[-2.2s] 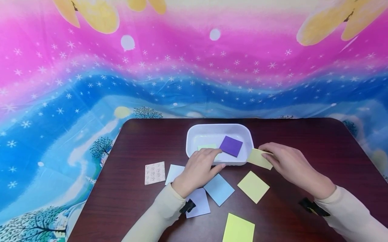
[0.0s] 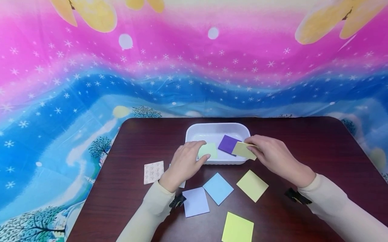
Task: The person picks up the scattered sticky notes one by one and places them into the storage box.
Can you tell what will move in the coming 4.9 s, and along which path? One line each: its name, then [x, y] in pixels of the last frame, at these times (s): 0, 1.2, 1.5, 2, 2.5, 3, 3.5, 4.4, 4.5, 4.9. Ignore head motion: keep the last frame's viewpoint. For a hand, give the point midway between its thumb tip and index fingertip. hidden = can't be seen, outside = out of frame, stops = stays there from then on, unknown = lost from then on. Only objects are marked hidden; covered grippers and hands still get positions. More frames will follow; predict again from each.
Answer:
pale yellow sticky note pad: [245, 151] [236, 146] [235, 146] [231, 145] [229, 146] [226, 147] stops
left hand: [210, 150] [205, 146] [204, 145] [202, 144] stops
right hand: [249, 147] [240, 143] [238, 143] [234, 142] [230, 141] [227, 142] [224, 146] [224, 143] stops

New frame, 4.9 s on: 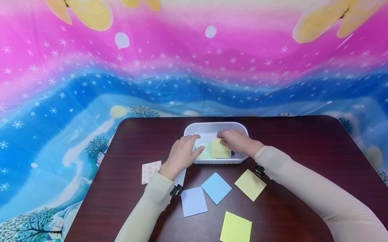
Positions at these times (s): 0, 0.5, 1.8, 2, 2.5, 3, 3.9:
right hand: [221, 142] [218, 142] [218, 141] [217, 141] [216, 142] [215, 142] [214, 147]

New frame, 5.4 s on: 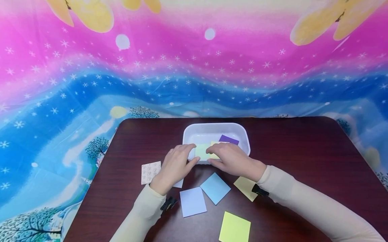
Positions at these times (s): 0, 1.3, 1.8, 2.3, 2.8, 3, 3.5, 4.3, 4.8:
left hand: [199, 152] [193, 156] [190, 157] [188, 159] [185, 161] [183, 162] [181, 164] [173, 166] [169, 167]
right hand: [209, 158] [202, 169] [200, 172] [198, 175] [195, 178] [194, 179] [194, 182] [191, 183] [190, 183]

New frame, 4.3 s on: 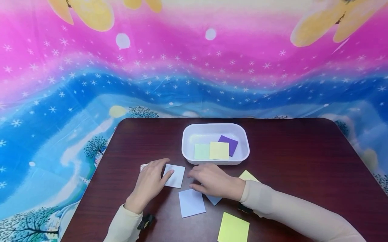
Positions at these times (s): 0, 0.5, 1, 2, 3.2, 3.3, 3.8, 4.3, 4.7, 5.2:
left hand: [172, 166] [168, 167] [160, 168] [153, 170] [151, 171] [151, 171] [150, 172] [147, 168] stops
right hand: [190, 183] [189, 183] [186, 183] [183, 186] [181, 188] [181, 188] [180, 187] [179, 186] [179, 185] [178, 183]

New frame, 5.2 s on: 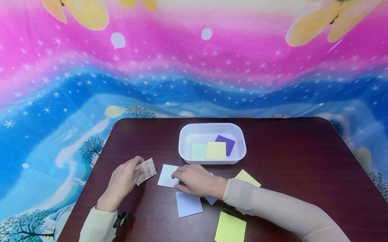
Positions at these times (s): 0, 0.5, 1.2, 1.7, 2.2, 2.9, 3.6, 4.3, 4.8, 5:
pink patterned sticky note pad: [145, 171] [145, 170] [147, 167] [147, 166] [148, 163] [151, 160] [156, 156] [164, 153] [168, 152] [170, 151]
left hand: [144, 167] [145, 166] [147, 163] [147, 162] [148, 160] [151, 156] [156, 152] [163, 150] [168, 149] [171, 148]
right hand: [175, 183] [175, 181] [175, 178] [175, 175] [175, 173] [180, 169] [182, 167] [186, 163] [191, 161] [193, 160]

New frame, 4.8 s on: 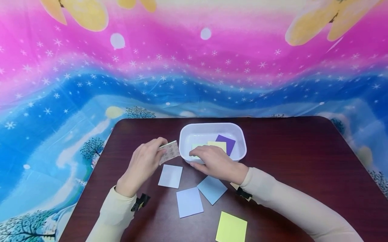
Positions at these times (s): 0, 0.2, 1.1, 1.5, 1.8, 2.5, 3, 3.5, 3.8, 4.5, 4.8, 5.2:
pink patterned sticky note pad: [169, 152] [171, 151] [178, 147] [181, 145] [183, 144] [187, 144] [190, 143] [193, 143] [194, 144] [197, 146] [198, 147] [198, 149]
left hand: [168, 149] [171, 148] [179, 144] [181, 142] [183, 141] [187, 140] [191, 140] [193, 140] [195, 141] [198, 141] [200, 142] [200, 144]
right hand: [191, 161] [193, 160] [195, 157] [196, 156] [197, 155] [201, 153] [202, 151] stops

